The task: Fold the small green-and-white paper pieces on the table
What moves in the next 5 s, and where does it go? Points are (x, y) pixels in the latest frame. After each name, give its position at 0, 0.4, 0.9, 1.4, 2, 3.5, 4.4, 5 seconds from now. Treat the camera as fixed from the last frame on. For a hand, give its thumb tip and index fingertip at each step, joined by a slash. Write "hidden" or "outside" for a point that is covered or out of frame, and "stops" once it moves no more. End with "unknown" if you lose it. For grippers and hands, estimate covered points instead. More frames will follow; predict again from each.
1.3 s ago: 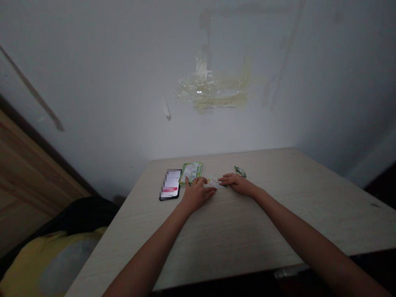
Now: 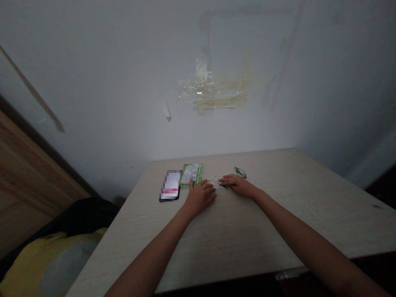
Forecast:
left hand: (215, 195)/(217, 191) (218, 196)/(220, 190) (222, 196)/(224, 188) (225, 195)/(226, 187) (223, 194)/(225, 187) (211, 191)/(212, 191) (213, 192)/(214, 187) (212, 192)/(213, 186)

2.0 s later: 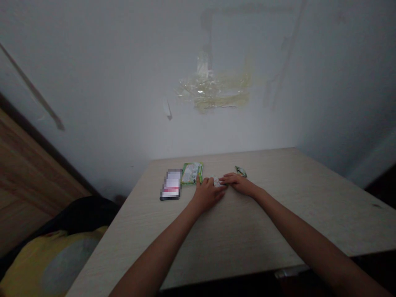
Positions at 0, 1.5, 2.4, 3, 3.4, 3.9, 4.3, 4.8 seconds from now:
small green-and-white printed paper sheet: (217, 182) (215, 183) (217, 183) (220, 187) (220, 188) stops
left hand: (224, 194)/(226, 186) (212, 191)/(213, 191) (214, 192)/(215, 186) (212, 191)/(214, 185) (213, 192)/(215, 187) stops
right hand: (230, 184)/(220, 183) (230, 184)/(219, 183) (228, 189)/(219, 188) (228, 184)/(224, 177) (226, 187)/(224, 182) (226, 189)/(223, 181) (227, 189)/(224, 184) (227, 190)/(222, 180)

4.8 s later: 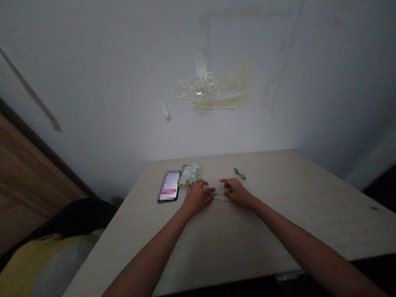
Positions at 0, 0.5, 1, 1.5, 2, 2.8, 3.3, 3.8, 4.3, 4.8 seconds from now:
small green-and-white printed paper sheet: (220, 192) (220, 193) (216, 197) (214, 192) (214, 190) (215, 187) stops
left hand: (212, 195)/(215, 190) (212, 194)/(215, 189) (208, 192)/(209, 190) (213, 194)/(215, 186) (215, 194)/(213, 189) (209, 190)/(206, 191) (211, 193)/(215, 186) (214, 195)/(219, 186) stops
right hand: (226, 192)/(221, 182) (226, 191)/(220, 182) (226, 195)/(220, 193) (219, 196)/(222, 195) (219, 193)/(221, 193) (223, 191)/(217, 190) stops

